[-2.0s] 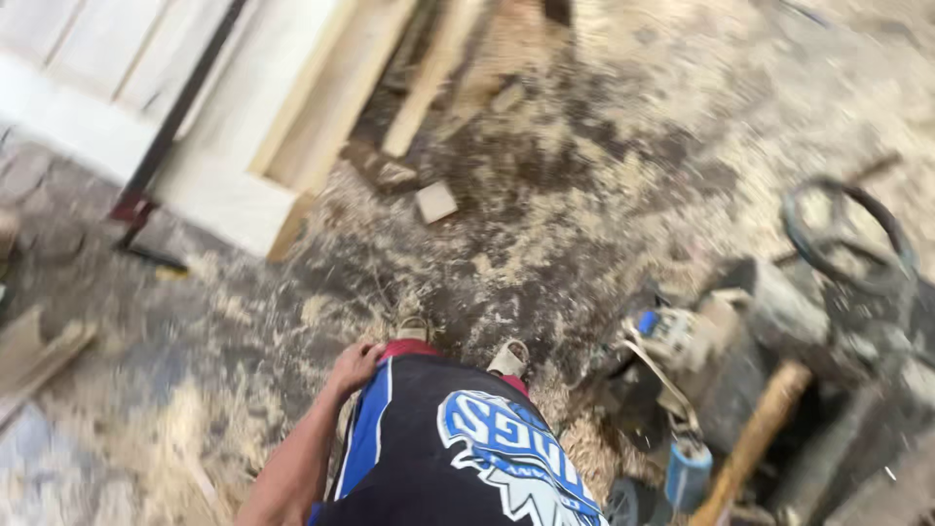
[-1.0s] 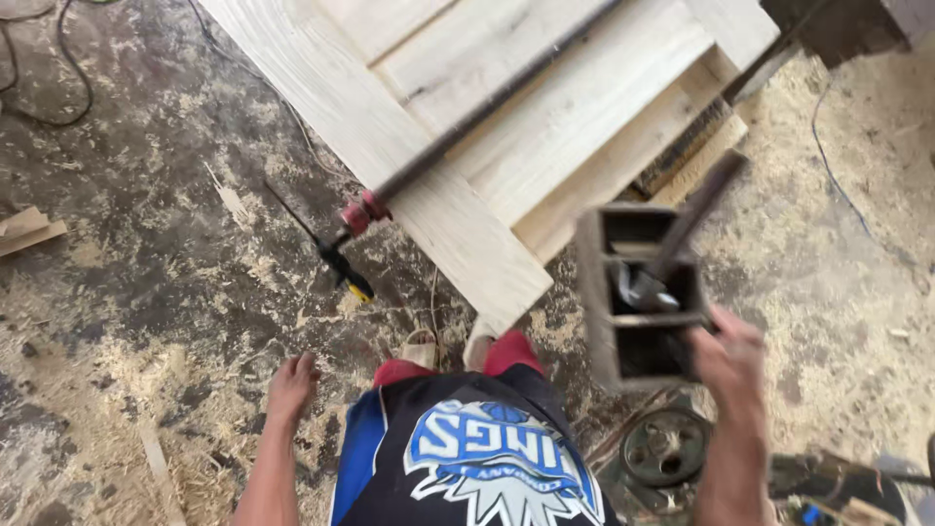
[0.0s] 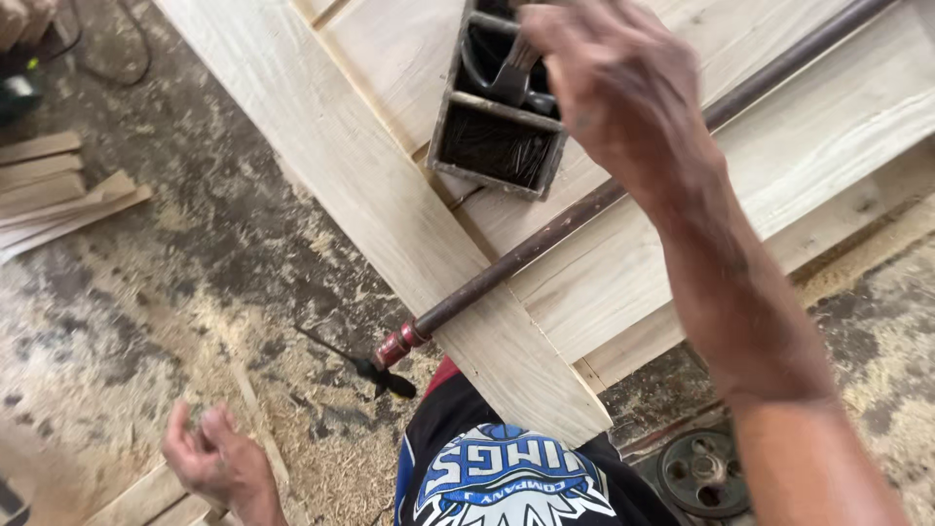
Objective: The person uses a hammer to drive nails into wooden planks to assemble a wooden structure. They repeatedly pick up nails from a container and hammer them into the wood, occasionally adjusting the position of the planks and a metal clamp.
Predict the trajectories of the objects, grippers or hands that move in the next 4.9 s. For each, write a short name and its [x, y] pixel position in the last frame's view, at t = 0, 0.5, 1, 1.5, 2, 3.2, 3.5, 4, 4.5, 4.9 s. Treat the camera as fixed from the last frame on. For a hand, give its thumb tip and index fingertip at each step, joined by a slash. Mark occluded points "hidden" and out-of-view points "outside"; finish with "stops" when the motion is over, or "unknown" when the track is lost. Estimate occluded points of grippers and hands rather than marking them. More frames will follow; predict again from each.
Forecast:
claw hammer: [514, 70] [527, 9] [645, 342] [634, 327] [632, 352] [643, 397] [643, 397] [640, 347] [610, 411] [571, 367]
handful of nails: hidden hidden hidden hidden [457, 217] [585, 459] [579, 436] hidden hidden hidden
left hand: [213, 407]/[192, 402] [461, 153]/[466, 151] [486, 137]/[488, 132] [472, 142]/[485, 137] [470, 186]/[483, 188] [571, 465]/[588, 453] [571, 431]/[569, 420] [501, 318]/[499, 309] [506, 310]/[502, 301] [503, 307]/[504, 304]
right hand: [555, 52]/[564, 54] [606, 1]/outside [622, 353]/[623, 348] [583, 359]/[636, 340] [611, 370]/[660, 350] [623, 435]/[623, 416] [591, 434]/[593, 416] [604, 356]/[621, 351] [615, 456]/[617, 440] [597, 398]/[598, 389]

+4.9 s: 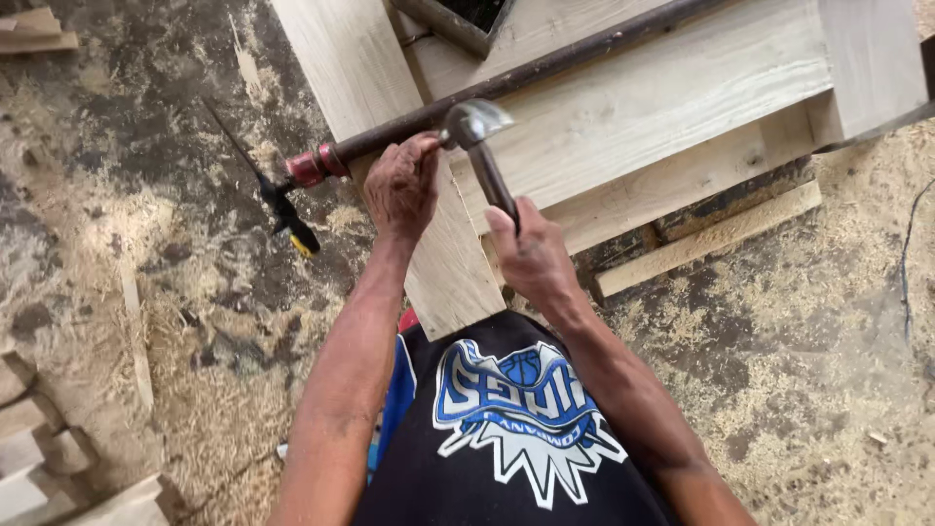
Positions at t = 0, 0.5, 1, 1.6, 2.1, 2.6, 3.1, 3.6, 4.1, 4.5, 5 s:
claw hammer: [485, 161] [476, 175] [461, 170] [489, 178] [555, 245] [572, 281] [562, 287] [731, 326] [596, 281] [525, 268] [508, 251]
left hand: [435, 150]/[437, 149] [430, 153]/[432, 146] [364, 233]/[358, 213] [378, 256]/[381, 250] [456, 237]/[454, 231] [470, 231]/[469, 226] [463, 232]/[462, 227] [423, 308]/[415, 298] [428, 311]/[427, 300] [418, 296]/[413, 289] [417, 240]/[421, 233]
right hand: [502, 213]/[505, 222] [488, 228]/[493, 239] [480, 229]/[489, 243] [495, 254]/[506, 262] [556, 288]/[561, 289] [571, 327]/[578, 322] [575, 331]/[559, 310] [653, 360]/[609, 349] [554, 290]/[538, 296] [532, 289]/[520, 258] [528, 274]/[540, 280]

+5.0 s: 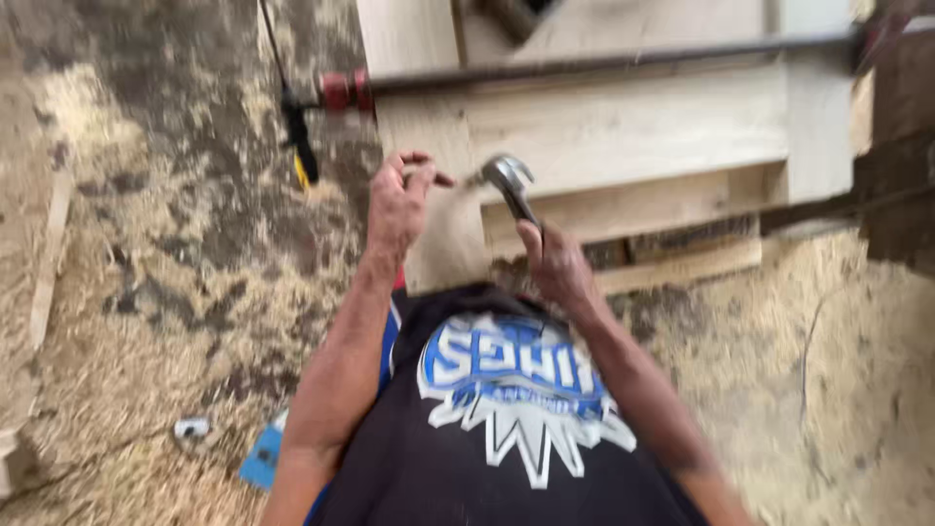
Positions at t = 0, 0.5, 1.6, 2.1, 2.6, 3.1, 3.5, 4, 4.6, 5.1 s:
claw hammer: [513, 194] [544, 188] [558, 144] [607, 131] [569, 146] [497, 165] [533, 185] [537, 100] outside [536, 23]
handful of nails: hidden hidden hidden hidden [418, 193] [415, 160] hidden hidden hidden [421, 191]
left hand: [434, 157]/[438, 154] [440, 138]/[440, 142] [470, 133]/[470, 128] [428, 140]/[418, 119] [412, 175]/[408, 164] [414, 150]/[425, 143] [445, 107]/[442, 100] [450, 121]/[447, 114] [391, 120]/[387, 117] [417, 170]/[414, 160]
right hand: [526, 220]/[532, 235] [547, 220]/[545, 240] [543, 205]/[537, 216] [566, 197]/[557, 215] [539, 203]/[523, 205] [516, 199]/[518, 208] [535, 224]/[537, 242] [534, 171]/[530, 191] [524, 121]/[521, 144] [505, 136]/[509, 160]

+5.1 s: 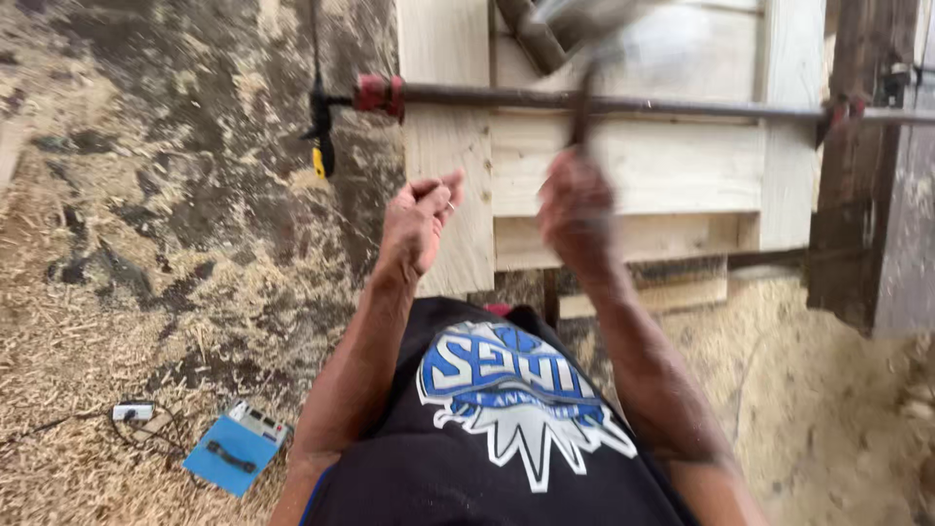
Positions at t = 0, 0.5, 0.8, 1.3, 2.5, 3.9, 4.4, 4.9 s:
claw hammer: [593, 76] [572, 199] [538, 152] [554, 212] [522, 183] [577, 164] [557, 158] [541, 145]
handful of nails: [444, 206] [403, 197] [413, 201] hidden hidden hidden hidden hidden
left hand: [445, 186]/[440, 176] [429, 190]/[423, 183] [428, 192]/[425, 184] [470, 168]/[472, 164] [471, 169]/[482, 160] [412, 162]/[408, 160] [419, 165]/[411, 159] [418, 172]/[406, 162]
right hand: [551, 169]/[546, 190] [536, 206]/[526, 203] [534, 213]/[527, 222] [538, 256]/[540, 267] [541, 240]/[534, 248] [584, 228]/[561, 239] [602, 136]/[617, 134] outside

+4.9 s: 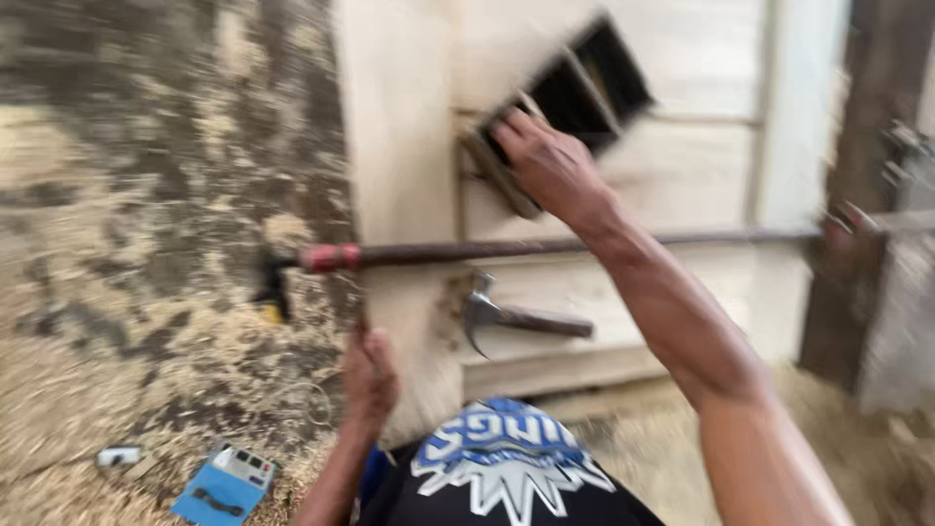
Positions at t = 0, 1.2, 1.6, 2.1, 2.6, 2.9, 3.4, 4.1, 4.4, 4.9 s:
claw hammer: [514, 319] [514, 319] [514, 319] [512, 313] [705, 375] [887, 415] [830, 368] [817, 312] [844, 304] [826, 294]
handful of nails: hidden [485, 292] [466, 305] [460, 308] [676, 347] [759, 271] hidden hidden hidden [694, 301]
left hand: [374, 330]/[364, 304] [470, 241]/[505, 248] [482, 299]/[484, 297] [457, 292]/[461, 288] [694, 323]/[687, 317] [770, 277]/[766, 273] [773, 263]/[774, 259] [774, 257]/[774, 256] [780, 264]/[780, 260] [688, 269]/[700, 272]
right hand: [523, 153]/[507, 138] [504, 300]/[511, 288] [515, 304]/[523, 300] [535, 336]/[550, 312] [706, 405]/[694, 411] [836, 452]/[828, 435] [813, 404]/[794, 401] [826, 348]/[808, 353] [843, 346]/[824, 339] [838, 333]/[815, 335]

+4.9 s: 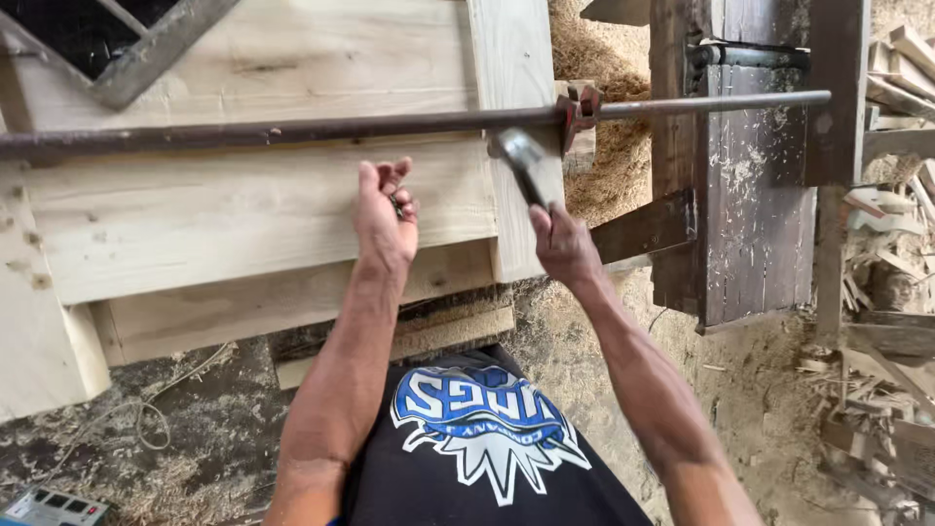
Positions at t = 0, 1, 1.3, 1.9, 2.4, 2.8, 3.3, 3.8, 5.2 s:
claw hammer: [523, 169] [554, 162] [665, 180] [575, 217] [592, 233] [583, 236] [567, 279] [530, 258] [572, 201]
handful of nails: [396, 206] hidden hidden [456, 250] [510, 283] hidden hidden hidden [453, 234]
left hand: [370, 166]/[393, 170] [388, 190]/[382, 194] [388, 202]/[382, 204] [478, 257]/[475, 262] [521, 290]/[520, 276] [507, 253]/[512, 255] [510, 204]/[507, 210] [508, 213]/[509, 216] [448, 220]/[448, 214]
right hand: [546, 214]/[539, 225] [565, 200]/[570, 209] [603, 227]/[579, 233] [535, 271]/[536, 275] [534, 278]/[539, 273] [534, 279]/[533, 285] [548, 320]/[537, 335] [533, 295]/[529, 308] [565, 255]/[554, 274]

